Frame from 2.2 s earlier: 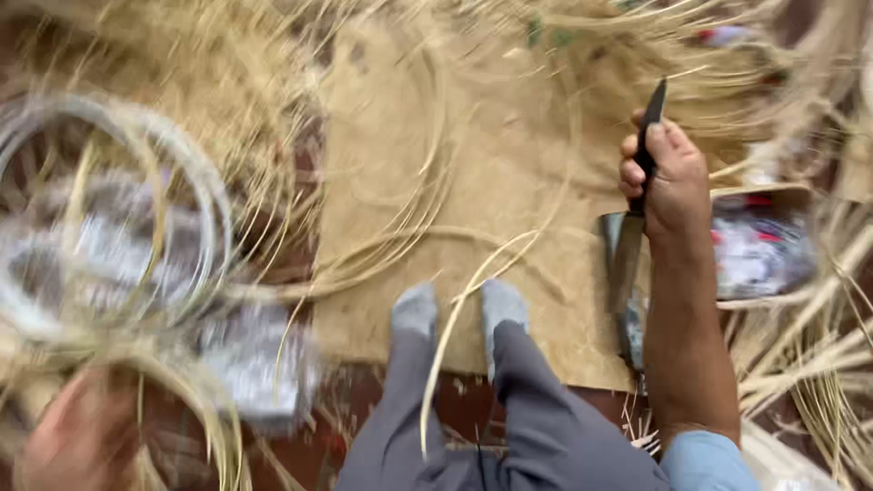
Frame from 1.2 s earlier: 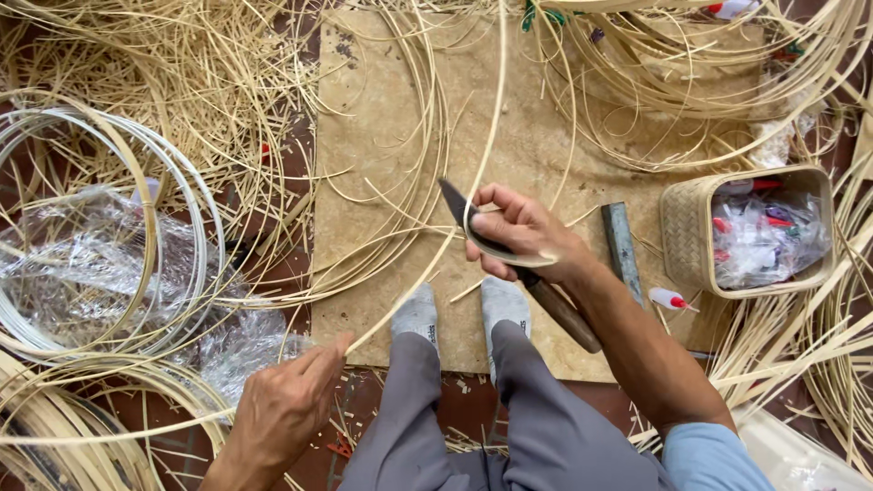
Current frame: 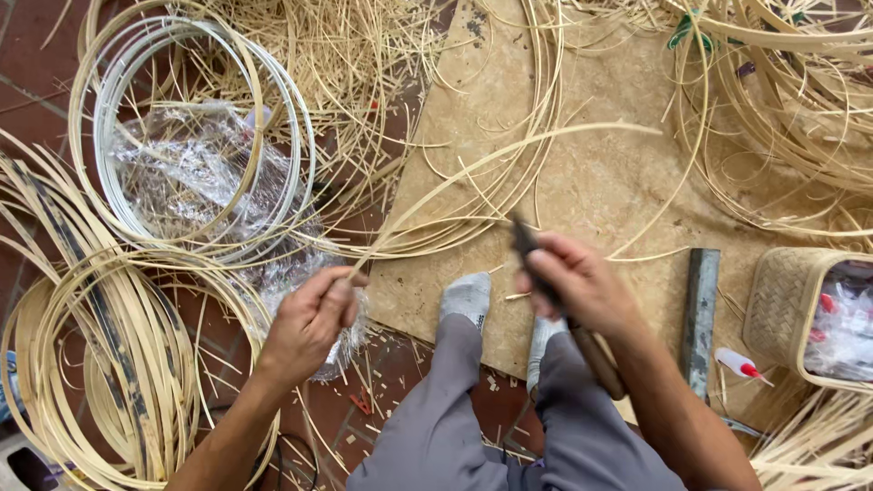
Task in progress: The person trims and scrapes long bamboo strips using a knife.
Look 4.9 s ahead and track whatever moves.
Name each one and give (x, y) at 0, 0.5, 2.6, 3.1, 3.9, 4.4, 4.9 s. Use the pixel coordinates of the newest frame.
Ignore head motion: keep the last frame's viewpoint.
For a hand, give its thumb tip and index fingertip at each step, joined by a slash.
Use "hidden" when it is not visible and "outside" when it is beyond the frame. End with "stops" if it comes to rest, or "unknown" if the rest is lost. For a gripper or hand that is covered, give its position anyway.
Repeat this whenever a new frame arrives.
dark-bladed knife with wooden handle: (565, 308) (597, 274) (662, 257) (658, 240) (654, 251) (616, 272) (552, 268)
long thin bamboo strip: (450, 184) (536, 210) hidden hidden (405, 199) hidden hidden
long thin bamboo strip: hidden hidden hidden hidden (688, 141) (660, 98) (477, 83)
left hand: (349, 285)/(369, 284) (414, 290)/(440, 287) unknown
right hand: (533, 260)/(515, 246) (571, 213)/(558, 212) (658, 232)/(685, 238) (659, 223)/(677, 228) (648, 200)/(642, 207) (585, 239)/(582, 235) (515, 266)/(521, 251)

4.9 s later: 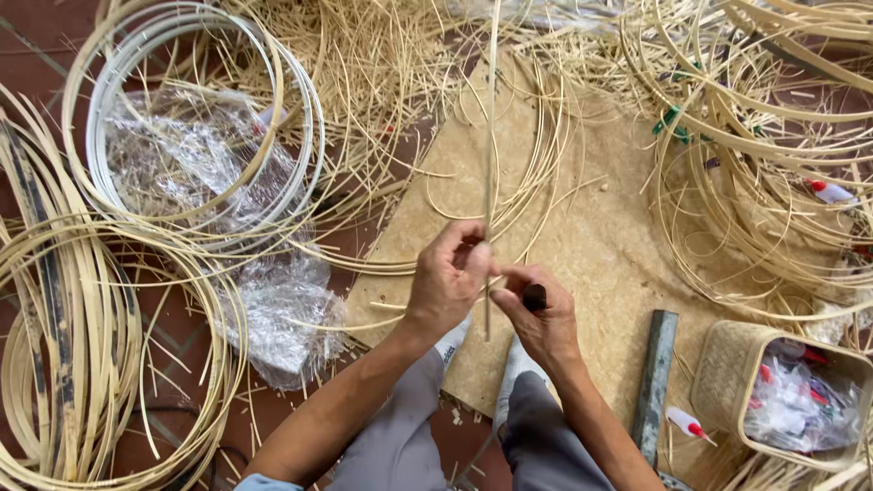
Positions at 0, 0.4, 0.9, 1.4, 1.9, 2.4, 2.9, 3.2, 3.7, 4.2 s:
dark-bladed knife with wooden handle: (533, 296) (552, 280) (561, 336) (533, 368) (551, 360) (545, 364) (553, 359) (616, 336) (563, 354) (500, 346)
long thin bamboo strip: (492, 123) (421, 143) (526, 187) (502, 251) (467, 297) (459, 308) (449, 319) (447, 351) (397, 275) (518, 250)
left hand: (484, 245)/(488, 235) (385, 197)/(387, 199) (425, 238)/(436, 236) (454, 288)/(454, 282) (428, 312)/(447, 286) (418, 322)/(442, 293) (418, 325)/(436, 303) (378, 356)/(408, 334) (355, 298)/(358, 284) (413, 285)/(423, 276)
right hand: (500, 291)/(507, 277) (541, 272)/(548, 260) (545, 274)/(514, 244) (496, 304)/(481, 271) (520, 291)/(507, 277) (511, 305)/(502, 301) (518, 298)/(511, 295) (597, 269)/(589, 269) (543, 298)/(532, 292) (479, 290)/(463, 267)

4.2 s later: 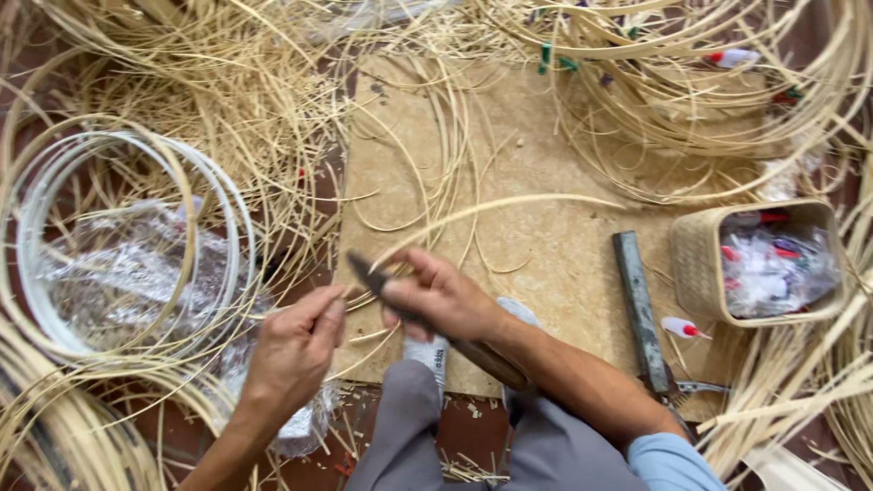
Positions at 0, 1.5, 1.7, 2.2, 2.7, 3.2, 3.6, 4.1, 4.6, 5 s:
dark-bladed knife with wooden handle: (436, 327) (476, 333) (487, 321) (522, 295) (608, 237) (433, 352) (451, 310) (480, 290) (483, 295) (592, 235)
long thin bamboo strip: (423, 232) (420, 238) (432, 259) (450, 291) (464, 351) (445, 213) (467, 182) (498, 193) (471, 221) (247, 304)
left hand: (336, 302)/(348, 289) (390, 277)/(388, 273) (389, 307)/(387, 292) (357, 365)/(358, 325) (312, 418)/(333, 391) (333, 303)/(358, 304) (334, 313)/(351, 302) (327, 345)/(345, 334) (370, 296)/(389, 298) (196, 351)/(223, 344)
right hand: (394, 284)/(378, 267) (426, 294)/(411, 261) (434, 275)/(431, 271) (484, 237)/(481, 230) (581, 165)/(579, 178) (385, 312)/(368, 283) (415, 266)/(407, 240) (445, 237)/(437, 234) (443, 252)/(438, 260) (590, 161)/(579, 184)

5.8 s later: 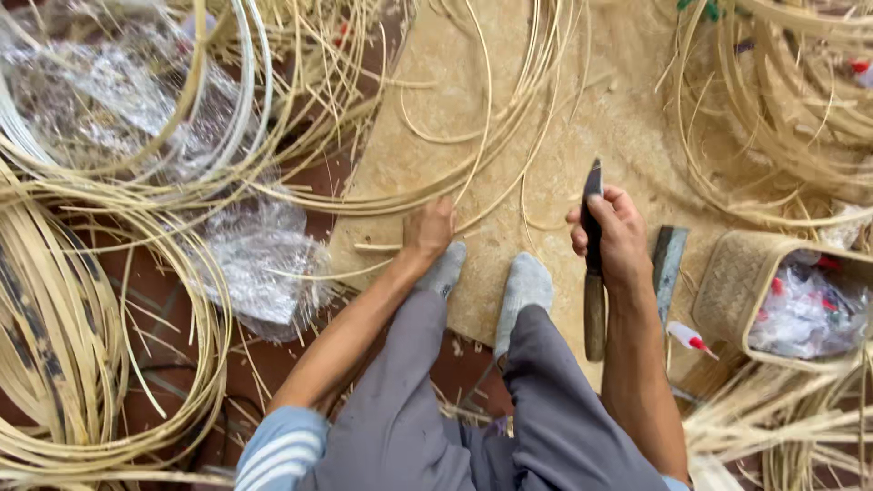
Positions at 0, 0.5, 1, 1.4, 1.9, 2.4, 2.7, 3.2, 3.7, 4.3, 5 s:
dark-bladed knife with wooden handle: (593, 266) (534, 344) (531, 334) (508, 333) (618, 296) (795, 264) (557, 330) (585, 303) (578, 309) (633, 279) (574, 306)
long thin bamboo strip: (487, 116) (579, 171) (621, 190) (630, 171) (634, 199) (172, 151) (453, 180) (489, 262) (476, 275) (419, 276) (421, 34)
left hand: (457, 213)/(452, 207) (428, 262)/(439, 240) (431, 279)/(451, 261) (428, 268)/(450, 240) (413, 278)/(430, 259) (176, 247)/(199, 213) (387, 258)/(395, 246) (416, 297)/(434, 265) (429, 293)/(448, 271) (367, 277)/(385, 266) (396, 194)/(400, 159)
right hand: (595, 196)/(590, 191) (493, 300)/(480, 231) (497, 281)/(486, 239) (483, 281)/(474, 238) (594, 226)/(580, 215) outside/(855, 155) (536, 263)/(517, 229) (554, 234)/(546, 229) (552, 253)/(546, 243) (599, 253)/(602, 229) (559, 234)/(535, 219)

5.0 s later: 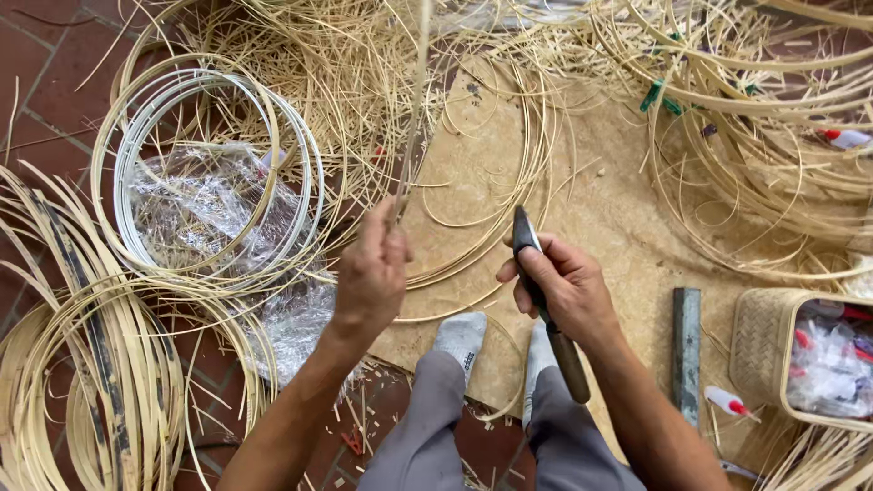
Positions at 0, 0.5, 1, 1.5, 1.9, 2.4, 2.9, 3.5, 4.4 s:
dark-bladed knife with wooden handle: (546, 311) (507, 340) (583, 292) (669, 274) (538, 334) (503, 365) (590, 303) (634, 285) (581, 305)
long thin bamboo strip: (413, 123) (556, 218) (535, 226) (430, 206) (444, 248) (456, 286) (476, 312) (428, 351) (429, 326)
left hand: (399, 229)/(402, 206) (431, 303)/(447, 294) (384, 323)/(409, 314) (316, 303)/(335, 310) (376, 299)/(387, 280) (425, 308)/(428, 291) (379, 353)/(405, 321) (373, 365)/(398, 347) (372, 355)/(383, 335)
right hand: (524, 252)/(506, 244) (472, 282)/(469, 277) (570, 228)/(559, 224) (686, 197)/(673, 213) (515, 279)/(495, 259) (458, 313)/(447, 300) (545, 242)/(538, 246) (630, 212)/(623, 226) (589, 236)/(576, 249)

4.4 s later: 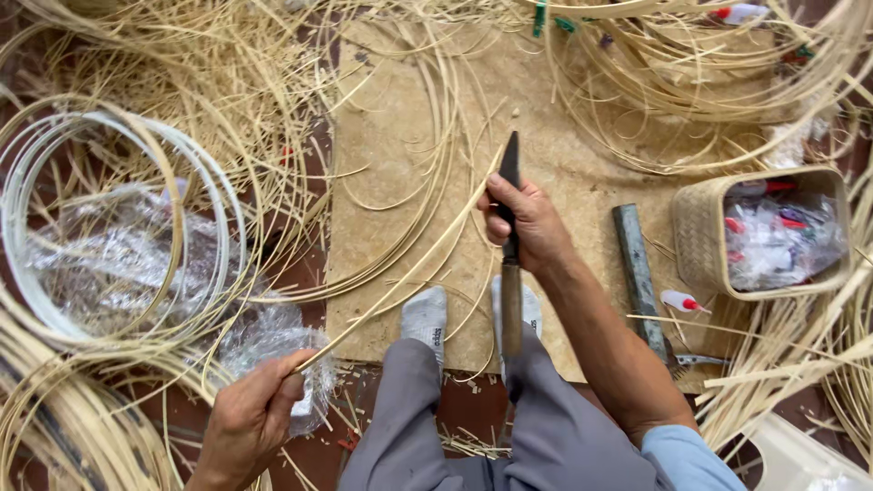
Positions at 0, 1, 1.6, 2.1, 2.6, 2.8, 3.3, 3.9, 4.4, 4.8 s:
dark-bladed knife with wooden handle: (510, 248) (479, 297) (521, 267) (556, 235) (431, 303) (455, 288) (511, 225) (553, 215) (518, 223) (471, 276)
long thin bamboo strip: (355, 325) (383, 296) (388, 311) (327, 275) (401, 198) (409, 188) (415, 193) hidden hidden hidden
long thin bamboo strip: hidden hidden hidden hidden hidden hidden hidden hidden (406, 170) (404, 134)
left hand: (302, 375)/(308, 351) (346, 329)/(354, 309) (328, 353)/(345, 319) (288, 326)/(283, 299) (315, 287)/(347, 272) (329, 277)/(349, 265) (310, 304)/(333, 299) (130, 252)/(93, 225) (380, 228)/(374, 223) (358, 247)/(352, 230)
right hand: (499, 175)/(490, 191) (425, 255)/(422, 257) (485, 209)/(478, 212) (532, 170)/(514, 175) (392, 252)/(367, 220) (399, 238)/(385, 209) (488, 164)/(478, 176) (546, 152)/(535, 155) (511, 165)/(502, 168) (437, 235)/(417, 218)

